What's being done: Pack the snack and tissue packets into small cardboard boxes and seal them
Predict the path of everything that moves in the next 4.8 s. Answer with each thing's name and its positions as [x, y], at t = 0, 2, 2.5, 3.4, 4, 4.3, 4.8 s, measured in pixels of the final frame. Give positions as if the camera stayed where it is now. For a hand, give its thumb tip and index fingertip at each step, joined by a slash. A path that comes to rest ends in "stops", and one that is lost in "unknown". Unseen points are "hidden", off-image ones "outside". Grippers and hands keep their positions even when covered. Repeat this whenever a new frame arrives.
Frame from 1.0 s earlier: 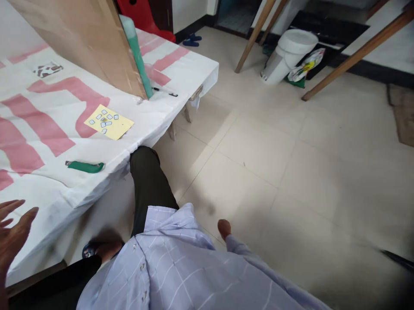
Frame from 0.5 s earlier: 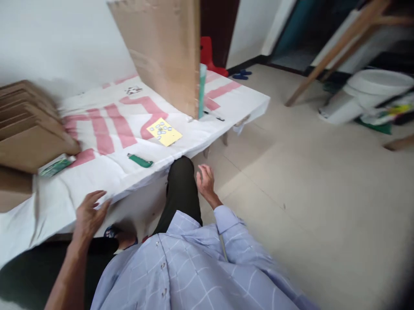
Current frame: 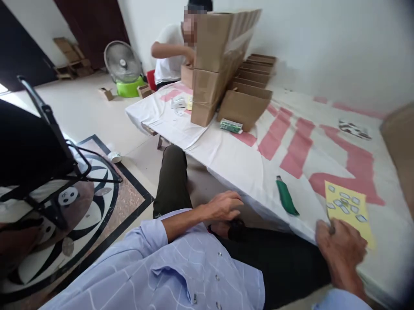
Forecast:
left hand: [238, 212]/[245, 208] [215, 245]/[214, 243] [219, 247]/[216, 245] [219, 260]/[219, 257] [239, 267]/[244, 264] [258, 263]/[265, 261] [238, 258]/[246, 256]

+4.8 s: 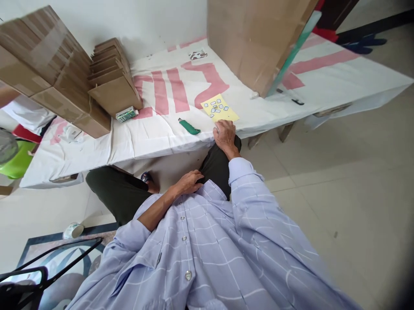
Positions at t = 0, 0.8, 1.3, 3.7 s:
left hand: [201, 185]/[205, 179] [198, 183]/[202, 178] [170, 185]/[174, 178] [149, 196]/[149, 196]
right hand: [214, 129]/[212, 125] [215, 129]/[214, 122] [218, 126]/[216, 120] [172, 165]/[172, 159]

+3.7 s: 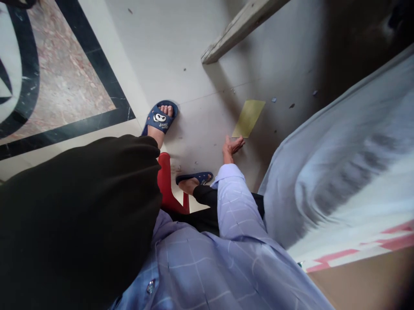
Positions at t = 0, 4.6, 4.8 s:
yellow backing sheet with blue border: [248, 119] [166, 102] [95, 51]
small blue-edged white sticker: hidden [228, 126] [208, 146]
small blue-edged white sticker: hidden [225, 122] [202, 145]
small blue-edged white sticker: hidden [167, 115] [132, 80]
left hand: [174, 116]/[174, 107] [162, 113]/[157, 110] [123, 88]/[112, 75]
right hand: [227, 138]/[238, 135] [229, 121]/[226, 123] [212, 144]/[211, 147]

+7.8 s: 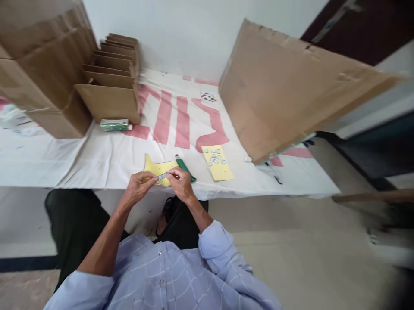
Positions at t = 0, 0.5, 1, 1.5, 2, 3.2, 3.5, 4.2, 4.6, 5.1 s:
small blue-edged white sticker: [166, 175] [227, 164] [225, 164] [226, 164] hidden hidden hidden hidden hidden hidden
small blue-edged white sticker: [161, 177] [155, 177] [156, 177] [155, 177] [157, 176] [221, 151] [227, 153] [222, 148] [224, 149] [221, 145]
left hand: [161, 178]/[158, 181] [155, 178]/[151, 179] [155, 179]/[151, 180] [155, 180]/[150, 181] [156, 178]/[153, 180] [156, 180]/[153, 180] [156, 180]/[152, 181] [156, 180]/[152, 182] [155, 181]/[151, 182] [151, 176]/[150, 168]
right hand: [166, 174]/[166, 178] [228, 163]/[228, 168] [223, 166]/[223, 168] [223, 167]/[225, 166] [224, 164]/[222, 165] [220, 150]/[222, 154] [227, 152]/[232, 153] [221, 148]/[225, 149] [222, 149]/[222, 150] [224, 144]/[219, 145]

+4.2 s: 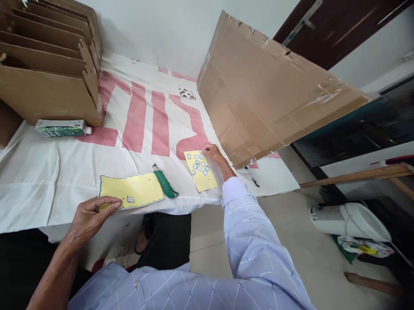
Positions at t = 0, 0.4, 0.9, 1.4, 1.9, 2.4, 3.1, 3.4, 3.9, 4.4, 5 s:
yellow backing sheet with blue border: [131, 190] [132, 190] [125, 191] [122, 191] [120, 190] [116, 190] [117, 189] [122, 192] stops
small blue-edged white sticker: [130, 199] [130, 199] [130, 199] [130, 199] [127, 198] [126, 198] [130, 195] [140, 194] [195, 160] [188, 163] [188, 166]
left hand: [122, 204]/[119, 202] [122, 203]/[118, 202] [116, 199]/[116, 185] [116, 202]/[119, 192] [115, 203]/[116, 194] [112, 203]/[111, 195] [111, 202]/[112, 195] [113, 202]/[114, 197] stops
right hand: [200, 151]/[204, 152] [202, 152]/[201, 152] [203, 147]/[199, 148] [118, 208]/[128, 203] [127, 202]/[132, 202] [121, 203]/[128, 201] [127, 197]/[128, 202] [139, 194]/[142, 198] [193, 159]/[192, 163] [189, 164]/[187, 168] [190, 165]/[186, 168]

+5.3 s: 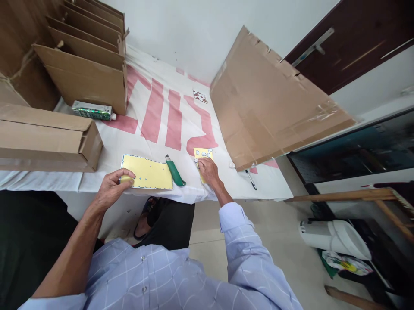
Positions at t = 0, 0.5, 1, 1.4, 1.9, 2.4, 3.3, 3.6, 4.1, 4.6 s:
yellow backing sheet with blue border: [147, 173] [145, 177] [147, 180] [148, 170] [154, 178] [151, 178] [238, 170] [231, 167] [227, 167] [227, 167]
left hand: [135, 181]/[132, 179] [128, 184]/[128, 185] [129, 191]/[139, 182] [134, 186]/[140, 187] [120, 191]/[137, 176] [116, 193]/[131, 188] [138, 193]/[147, 188] [140, 193]/[149, 189] [158, 198]/[165, 197] [174, 200]/[181, 199]
right hand: [199, 162]/[195, 164] [170, 173]/[167, 164] [160, 180]/[158, 164] [157, 169]/[158, 159] [169, 156]/[156, 162] [166, 170]/[163, 169] [236, 170]/[236, 173] [222, 170]/[224, 176] [208, 177]/[212, 179] [204, 179]/[210, 179]

